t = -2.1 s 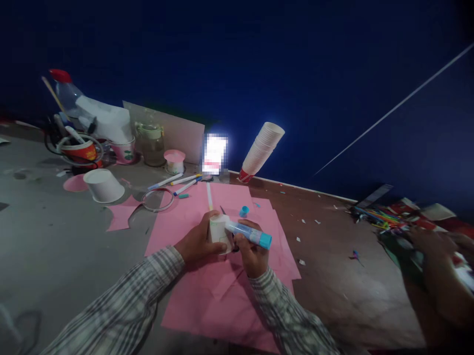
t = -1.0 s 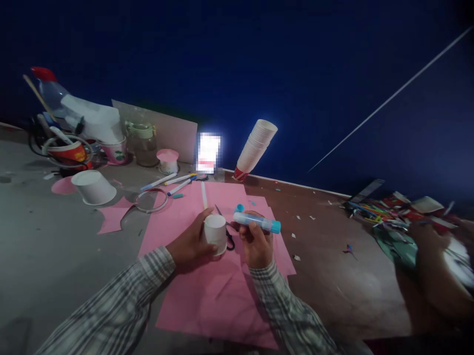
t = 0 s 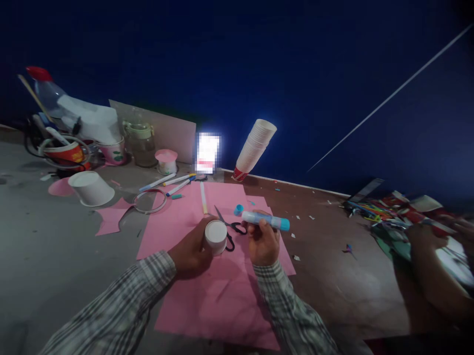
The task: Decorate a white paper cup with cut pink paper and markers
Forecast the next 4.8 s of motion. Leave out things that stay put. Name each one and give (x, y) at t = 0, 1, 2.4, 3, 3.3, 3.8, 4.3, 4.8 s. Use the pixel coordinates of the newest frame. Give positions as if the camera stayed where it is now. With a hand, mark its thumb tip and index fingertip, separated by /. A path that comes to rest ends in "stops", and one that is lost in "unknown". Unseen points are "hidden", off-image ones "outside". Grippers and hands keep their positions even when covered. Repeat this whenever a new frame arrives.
glue tube with blue end: (265, 220) (250, 227) (243, 233) (241, 235) (241, 237) (242, 233) (252, 222) (237, 232)
left hand: (217, 252)/(222, 225) (218, 244)/(214, 218) (222, 245)/(219, 227) (223, 242)/(221, 227) (223, 239)/(221, 227) (222, 240)/(219, 228) (222, 239)/(215, 217) (231, 250)/(226, 239)
right hand: (262, 218)/(256, 217) (243, 225)/(240, 223) (232, 235)/(232, 226) (228, 236)/(229, 228) (228, 239)/(227, 230) (232, 235)/(231, 228) (247, 220)/(242, 225) (240, 222)/(235, 240)

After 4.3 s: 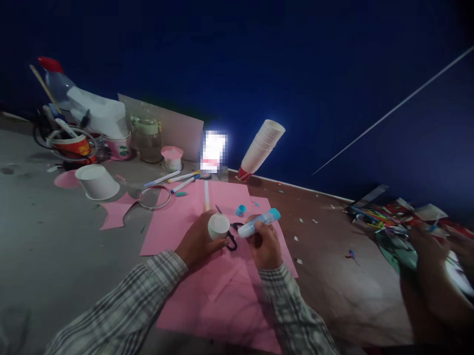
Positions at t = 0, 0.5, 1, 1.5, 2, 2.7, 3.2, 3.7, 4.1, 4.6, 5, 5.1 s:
glue tube with blue end: (258, 223) (243, 232) (241, 234) (246, 230) (246, 229) (250, 226) (249, 228) (248, 227) (248, 227) (247, 227) stops
left hand: (226, 239)/(220, 216) (237, 250)/(232, 239) (226, 241)/(234, 243) (225, 238)/(235, 237) (224, 235)/(230, 237) (206, 227)/(219, 228) (223, 231)/(228, 233) (222, 230)/(228, 233) (216, 225)/(219, 227) (222, 229)/(228, 231) (224, 232)/(232, 234) (224, 232)/(232, 234)
right hand: (253, 221)/(248, 226) (246, 222)/(240, 240) (245, 224)/(242, 245) (248, 223)/(243, 246) (246, 223)/(240, 243) (255, 220)/(242, 227) (253, 228)/(239, 225) (249, 228)/(236, 225) stops

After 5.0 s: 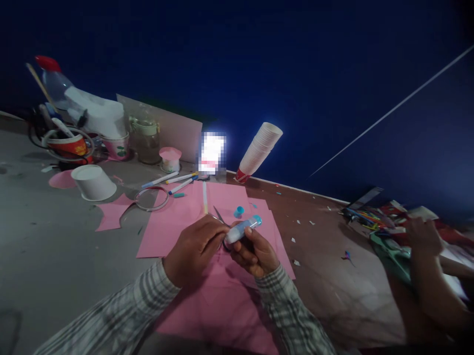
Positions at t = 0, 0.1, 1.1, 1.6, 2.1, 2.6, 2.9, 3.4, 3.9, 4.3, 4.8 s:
left hand: (223, 233)/(231, 235) (223, 234)/(231, 235) (220, 229)/(226, 231) (222, 231)/(229, 235) (221, 231)/(230, 230) (219, 232)/(225, 237) (213, 227)/(225, 228) (222, 231)/(231, 231) (217, 229)/(224, 236) (223, 231)/(231, 231) (220, 233)/(225, 238)
right hand: (246, 225)/(234, 228) (245, 226)/(234, 229) (252, 237)/(242, 218) (246, 235)/(238, 225) (247, 235)/(241, 226) (246, 235)/(237, 226) (248, 231)/(240, 220) (246, 231)/(242, 223) (245, 233)/(241, 222) (246, 231)/(243, 220) (242, 234)/(239, 224)

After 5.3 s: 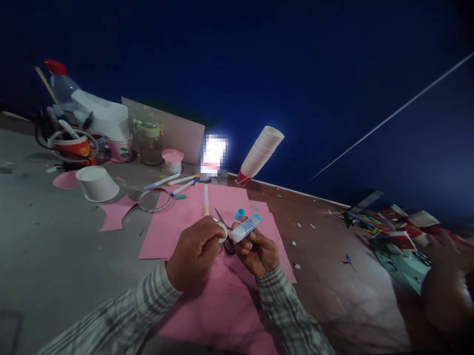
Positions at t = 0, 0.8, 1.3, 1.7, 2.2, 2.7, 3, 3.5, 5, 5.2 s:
left hand: (215, 234)/(225, 241) (221, 233)/(228, 237) (221, 230)/(226, 236) (226, 234)/(234, 235) (225, 236)/(231, 242) (222, 232)/(228, 237) (228, 235)/(235, 234) (223, 235)/(229, 240) (209, 226)/(218, 223) (214, 231)/(224, 231)
right hand: (251, 235)/(245, 218) (253, 228)/(246, 222) (253, 227)/(245, 220) (251, 227)/(246, 218) (251, 227)/(246, 220) (256, 229)/(248, 218) (254, 232)/(250, 215) (252, 232)/(249, 220) (259, 227)/(255, 217) (258, 227)/(255, 217)

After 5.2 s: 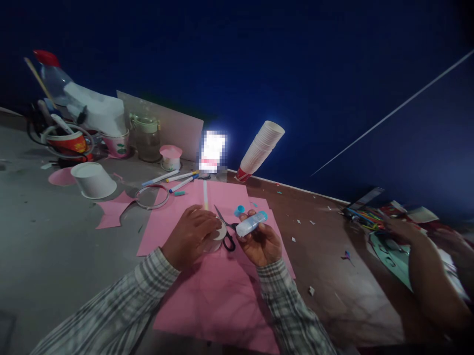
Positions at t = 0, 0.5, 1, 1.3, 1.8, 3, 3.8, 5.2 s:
glue tube with blue end: (252, 223) (251, 223) (249, 224) (245, 225) (247, 226) (231, 247) (230, 246) (245, 226)
left hand: (213, 228)/(223, 228) (214, 228)/(221, 230) (205, 229)/(215, 210) (208, 232)/(219, 213) (209, 216)/(219, 215) (206, 223)/(214, 219) (205, 225)/(218, 219) (217, 250)/(220, 234)
right hand: (258, 224)/(254, 214) (257, 225)/(253, 211) (257, 225)/(253, 210) (251, 227)/(248, 215) (254, 227)/(251, 213) (229, 256)/(228, 240) (229, 254)/(228, 239) (239, 225)/(245, 222)

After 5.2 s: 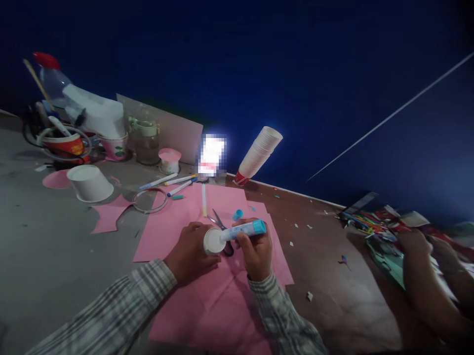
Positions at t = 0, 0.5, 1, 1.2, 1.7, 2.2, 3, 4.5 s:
glue tube with blue end: (244, 231) (235, 231) (228, 233) (223, 231) (234, 225) (242, 226) (227, 229) (221, 234)
right hand: (238, 230)/(243, 227) (224, 232)/(230, 227) (217, 237)/(220, 227) (214, 234)/(217, 227) (223, 224)/(230, 221) (231, 222)/(237, 224) (217, 229)/(222, 227) (213, 236)/(215, 229)

